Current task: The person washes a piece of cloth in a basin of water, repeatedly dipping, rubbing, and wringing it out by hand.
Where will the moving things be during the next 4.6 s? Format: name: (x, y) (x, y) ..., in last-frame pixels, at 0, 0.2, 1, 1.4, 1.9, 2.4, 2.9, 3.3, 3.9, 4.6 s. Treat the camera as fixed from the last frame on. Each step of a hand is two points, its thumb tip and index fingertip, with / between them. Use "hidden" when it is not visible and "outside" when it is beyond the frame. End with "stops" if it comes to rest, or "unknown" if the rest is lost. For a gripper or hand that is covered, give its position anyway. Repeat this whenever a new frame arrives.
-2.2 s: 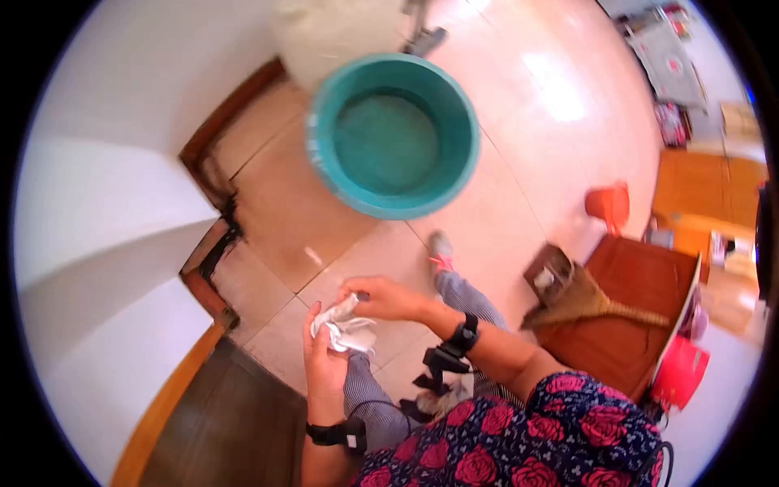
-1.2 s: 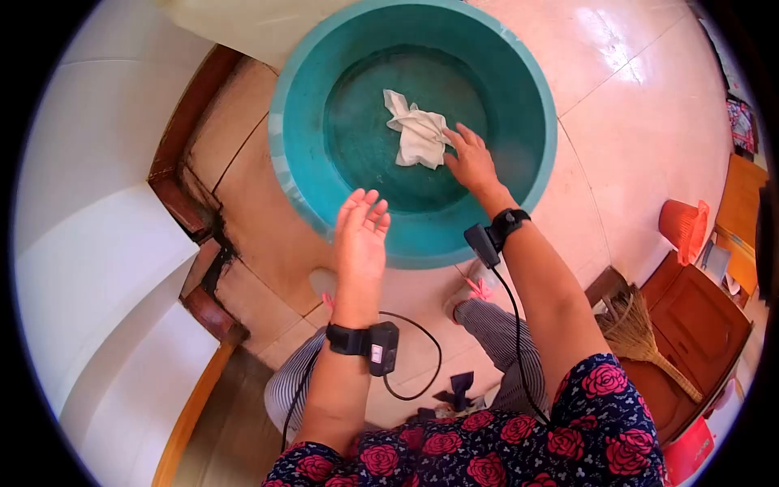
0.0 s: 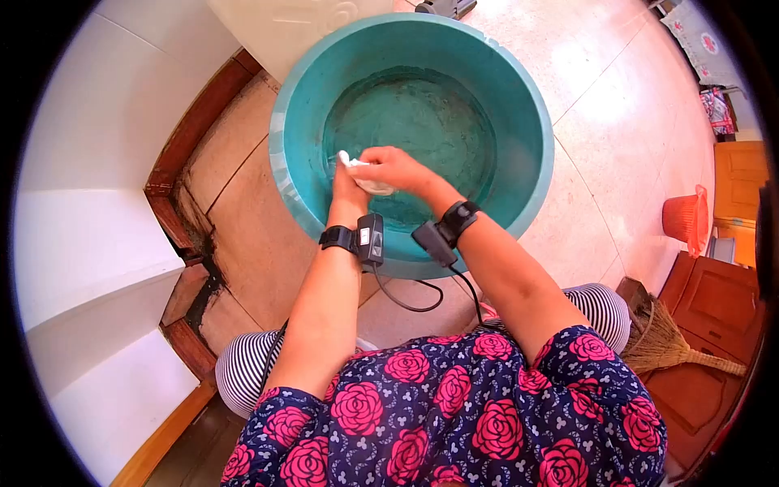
white cloth: (366, 178) (385, 170) (403, 164) (392, 155) (391, 151) (399, 140) (395, 146) (385, 166) (380, 146) (348, 154)
left hand: (353, 152)/(368, 150) (382, 147)/(389, 150) (388, 149)/(390, 148) (375, 160)/(370, 166) (393, 147)/(403, 143) (381, 137)/(396, 128) (361, 153)/(361, 150) (374, 165)/(376, 166) (351, 158)/(341, 154) (358, 147)/(369, 143)
right hand: (356, 173)/(360, 171) (373, 141)/(382, 143) (412, 134)/(409, 129) (403, 163)/(405, 156) (401, 127)/(401, 122) (408, 126)/(410, 113) (428, 134)/(424, 121) (390, 175)/(389, 168) (411, 140)/(411, 138) (349, 155)/(358, 152)

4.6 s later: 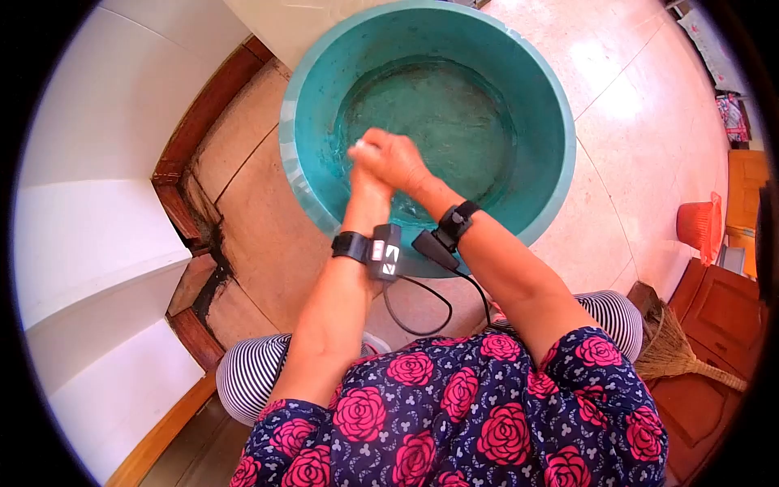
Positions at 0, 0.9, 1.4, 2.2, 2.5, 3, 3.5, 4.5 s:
white cloth: (362, 146) (378, 132) (440, 140) (421, 151) (401, 160) (387, 147) (393, 145) (402, 144)
left hand: (372, 138)/(384, 135) (367, 135)/(390, 135) (365, 151)/(358, 151) (384, 160)/(381, 158) (386, 151)/(388, 157) (365, 146)/(365, 136) (368, 143)/(362, 132) (372, 163)/(365, 156)
right hand: (362, 148)/(372, 144) (383, 135)/(374, 133) (460, 134)/(464, 122) (440, 143)/(448, 135) (406, 152)/(399, 149) (422, 143)/(423, 144) (410, 135)/(409, 145) (408, 114)/(406, 118)

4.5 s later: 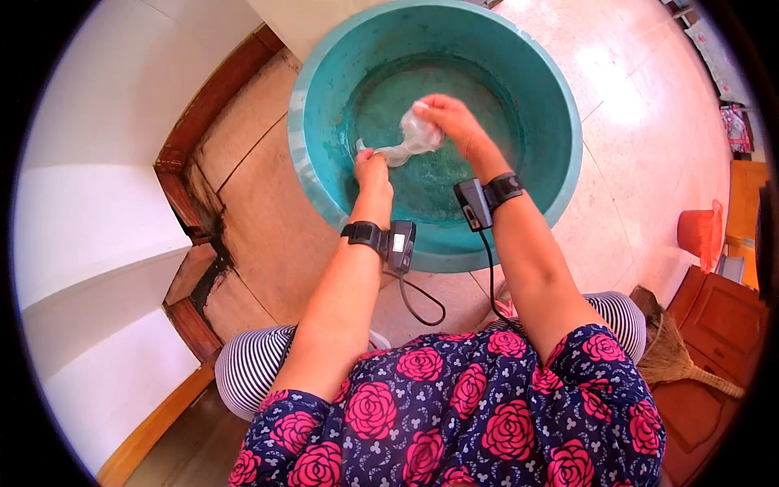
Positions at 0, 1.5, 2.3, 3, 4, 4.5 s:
white cloth: (411, 138) (410, 170) (375, 142) (410, 115) (426, 141) (409, 145)
left hand: (380, 155)/(373, 149) (383, 148)/(389, 149) (354, 128)/(380, 124) (399, 123)/(414, 116) (357, 139)/(351, 143) (397, 147)/(390, 122)
right hand: (419, 107)/(417, 111) (404, 157)/(401, 152) (380, 140)/(372, 135) (408, 114)/(404, 108) (450, 130)/(457, 128) (419, 134)/(412, 133)

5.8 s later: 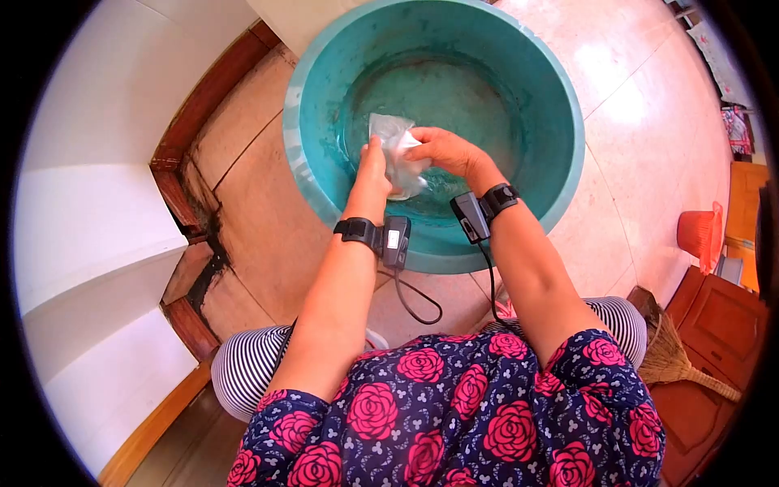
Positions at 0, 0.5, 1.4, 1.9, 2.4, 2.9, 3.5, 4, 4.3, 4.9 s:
white cloth: (399, 156) (417, 153) (412, 146) (385, 135) (408, 154) (428, 131) (423, 145) (431, 105) (432, 103) (424, 136)
left hand: (379, 134)/(387, 141) (405, 136)/(408, 132) (363, 131)/(400, 130) (358, 129)/(389, 124) (388, 136)/(397, 138) (343, 137)/(356, 136) (371, 139)/(372, 138) (323, 117)/(328, 116) (332, 111)/(335, 105) (394, 144)/(384, 142)
right hand: (407, 154)/(398, 148) (420, 128)/(409, 132) (375, 138)/(377, 131) (379, 136)/(376, 130) (402, 135)/(397, 138) (460, 125)/(464, 127) (447, 139)/(451, 119) (503, 64)/(500, 64) (521, 90)/(520, 88) (440, 158)/(433, 144)

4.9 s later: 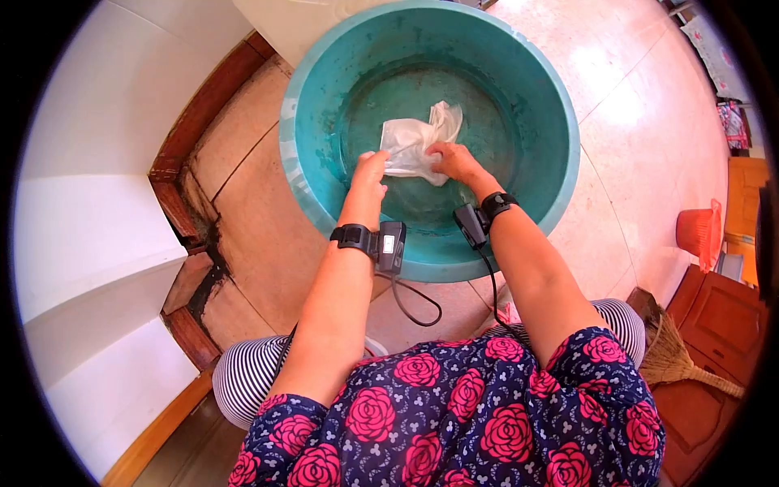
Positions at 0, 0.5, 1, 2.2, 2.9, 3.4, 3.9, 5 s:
white cloth: (420, 145) (401, 151) (406, 159) (412, 166) (397, 165) (411, 155) (409, 156) (421, 158)
left hand: (390, 153)/(380, 151) (383, 147)/(378, 151) (399, 146)/(402, 141) (410, 149)/(411, 147) (390, 142)/(397, 145) (403, 138)/(412, 140) (379, 149)/(376, 145) (390, 159)/(392, 157)
right hand: (437, 166)/(429, 153) (416, 171)/(408, 159) (414, 139)/(401, 148) (414, 134)/(404, 135) (395, 139)/(383, 141) (396, 149)/(388, 141) (424, 146)/(434, 137) (448, 152)/(454, 146)

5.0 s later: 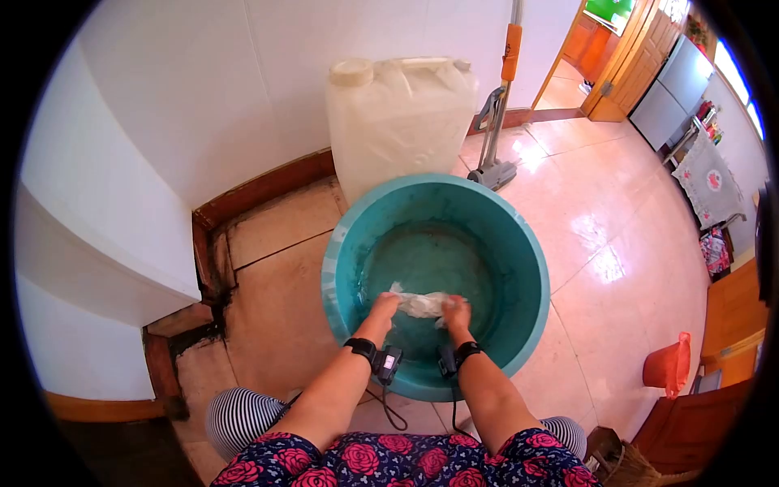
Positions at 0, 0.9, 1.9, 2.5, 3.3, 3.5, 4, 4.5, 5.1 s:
white cloth: (422, 304) (408, 305) (408, 304) (410, 301) (403, 302) (408, 305) (390, 295) (402, 300) (413, 306)
left hand: (401, 299)/(403, 298) (406, 284)/(409, 286) (410, 288)/(411, 299) (392, 296)/(373, 288) (390, 284)/(396, 287) (400, 284)/(405, 286) (377, 275)/(397, 284) (410, 282)/(420, 294) (401, 298)/(399, 298)
right hand: (444, 304)/(449, 300) (412, 282)/(406, 285) (413, 282)/(420, 285) (435, 308)/(435, 294) (413, 296)/(408, 292) (424, 290)/(414, 295) (387, 290)/(387, 284) (417, 283)/(417, 288) (423, 305)/(422, 303)

